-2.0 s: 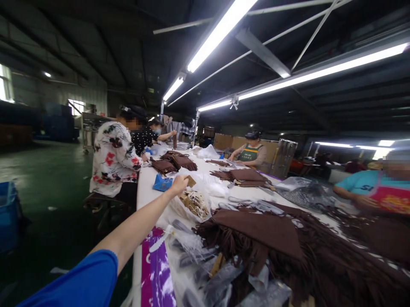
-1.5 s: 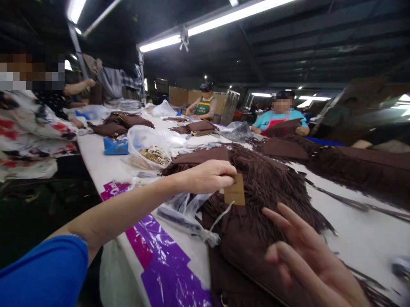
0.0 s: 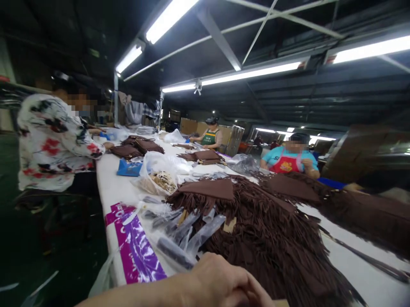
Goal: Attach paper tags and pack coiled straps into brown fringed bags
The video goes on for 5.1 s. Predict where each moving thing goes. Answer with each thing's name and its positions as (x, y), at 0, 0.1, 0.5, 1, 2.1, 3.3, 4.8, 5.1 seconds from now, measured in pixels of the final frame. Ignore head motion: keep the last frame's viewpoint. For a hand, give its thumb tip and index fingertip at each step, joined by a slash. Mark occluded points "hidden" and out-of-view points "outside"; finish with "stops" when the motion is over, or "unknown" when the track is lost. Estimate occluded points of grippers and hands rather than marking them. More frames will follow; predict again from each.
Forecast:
kraft paper tag with string: (279, 304) (279, 305) outside outside hidden outside outside outside
brown fringed bag: (301, 292) (301, 292) outside outside outside outside outside outside
left hand: (243, 305)/(245, 304) (242, 302)/(243, 301) (234, 290)/(222, 297) (215, 294)/(216, 292) (211, 286)/(216, 292) (213, 289)/(220, 295) (218, 277)/(217, 282) (215, 263)/(216, 264)

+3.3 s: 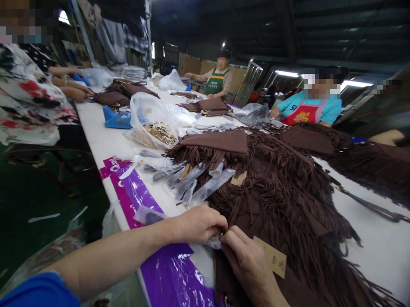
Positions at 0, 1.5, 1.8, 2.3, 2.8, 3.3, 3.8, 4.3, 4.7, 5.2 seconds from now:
kraft paper tag with string: (270, 257) (279, 256) (282, 257) (282, 258) (281, 257) (288, 266) (286, 261) (258, 249) (240, 242) (242, 232)
brown fringed bag: (291, 281) outside stops
left hand: (216, 232)/(223, 237) (221, 224)/(221, 228) (220, 214)/(221, 215) (225, 223)/(224, 225) (223, 223)/(222, 224) (225, 223)/(221, 220) (230, 224)/(224, 225) (229, 226)/(223, 220) (228, 226)/(231, 223) (231, 237)/(225, 237)
right hand: (224, 240)/(224, 249) (231, 218)/(227, 221) (233, 217)/(229, 222) (234, 217)/(229, 221) (232, 218)/(229, 222) (236, 224)/(230, 220) (233, 219)/(230, 229) (233, 217)/(231, 226) (254, 258)/(258, 246) (250, 240)/(253, 245)

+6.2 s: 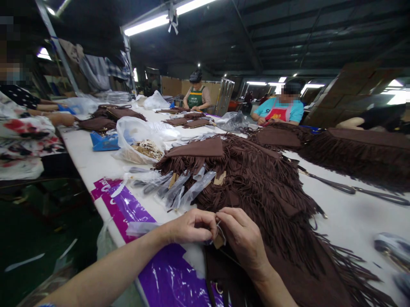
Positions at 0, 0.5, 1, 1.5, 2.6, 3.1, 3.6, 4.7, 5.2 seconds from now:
kraft paper tag with string: (219, 240) (218, 222) (210, 203) (190, 188) (179, 208) (173, 219) stops
brown fringed bag: (281, 269) (281, 269) (281, 269) (298, 273) (244, 214) stops
left hand: (217, 243)/(212, 241) (218, 225)/(213, 223) (206, 205)/(206, 201) (195, 186)/(195, 179) (182, 212)/(187, 211) (137, 186)/(145, 180) (137, 183)/(142, 181) (191, 259)/(204, 247) outside
right hand: (222, 220)/(216, 218) (231, 214)/(225, 216) (228, 223)/(223, 224) (225, 227)/(219, 225) unknown

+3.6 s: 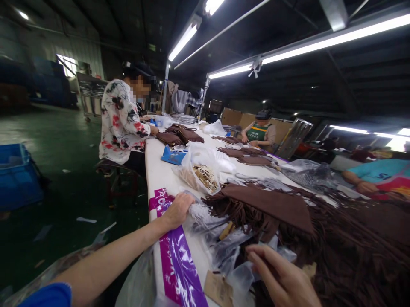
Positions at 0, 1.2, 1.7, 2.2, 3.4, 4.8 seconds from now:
left hand: (189, 207)/(194, 207) outside unknown

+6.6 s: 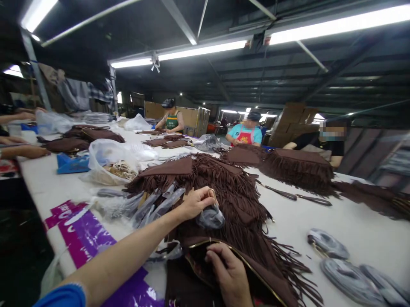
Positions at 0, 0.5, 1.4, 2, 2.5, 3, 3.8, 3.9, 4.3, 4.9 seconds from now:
brown fringed bag: (240, 252) (246, 250) (250, 252) (252, 255) (243, 255) (241, 250) (243, 256) stops
coiled strap in plastic wrap: (211, 217) (215, 222) (197, 202) (201, 210) (196, 215) (196, 217) stops
left hand: (219, 201)/(214, 204) (229, 217)/(231, 225) (212, 216)/(213, 223) (212, 233)/(218, 235) (219, 228)/(217, 236) (216, 242)/(216, 254) (218, 254)/(212, 259) (218, 254)/(213, 259) (218, 254)/(212, 259) (217, 254)/(209, 261)
right hand: (210, 252)/(207, 257) (212, 247)/(209, 254) (215, 242)/(213, 256) (213, 243)/(212, 255) (213, 264)/(210, 264) (220, 255)/(221, 249) (221, 252)/(218, 255) (221, 251)/(218, 256) (221, 253)/(217, 255) (221, 257)/(215, 265)

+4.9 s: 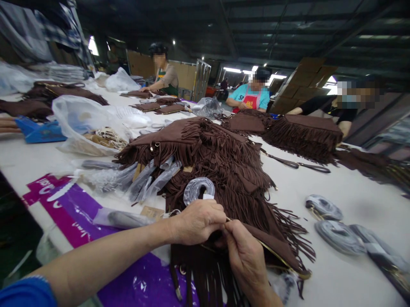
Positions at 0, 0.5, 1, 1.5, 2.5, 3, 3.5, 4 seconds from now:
brown fringed bag: (256, 235) (256, 234) (240, 250) (229, 223) (235, 211) (236, 215) (233, 216) (237, 219)
coiled strap in plastic wrap: (199, 192) (199, 192) (199, 199) (241, 254) (228, 234) (224, 242) (247, 252) (241, 255)
left hand: (223, 227)/(214, 234) (224, 230)/(213, 235) (189, 205)/(187, 211) (200, 216)/(197, 221) (203, 217)/(201, 225) (203, 224)/(201, 233) (195, 225)/(195, 237) (217, 235)/(222, 233)
right hand: (227, 230)/(221, 238) (225, 230)/(222, 241) (204, 202)/(215, 182) (239, 266)/(239, 254) (242, 241)/(235, 228) (222, 255)/(229, 241) (262, 273)/(256, 259) (256, 256)/(253, 245)

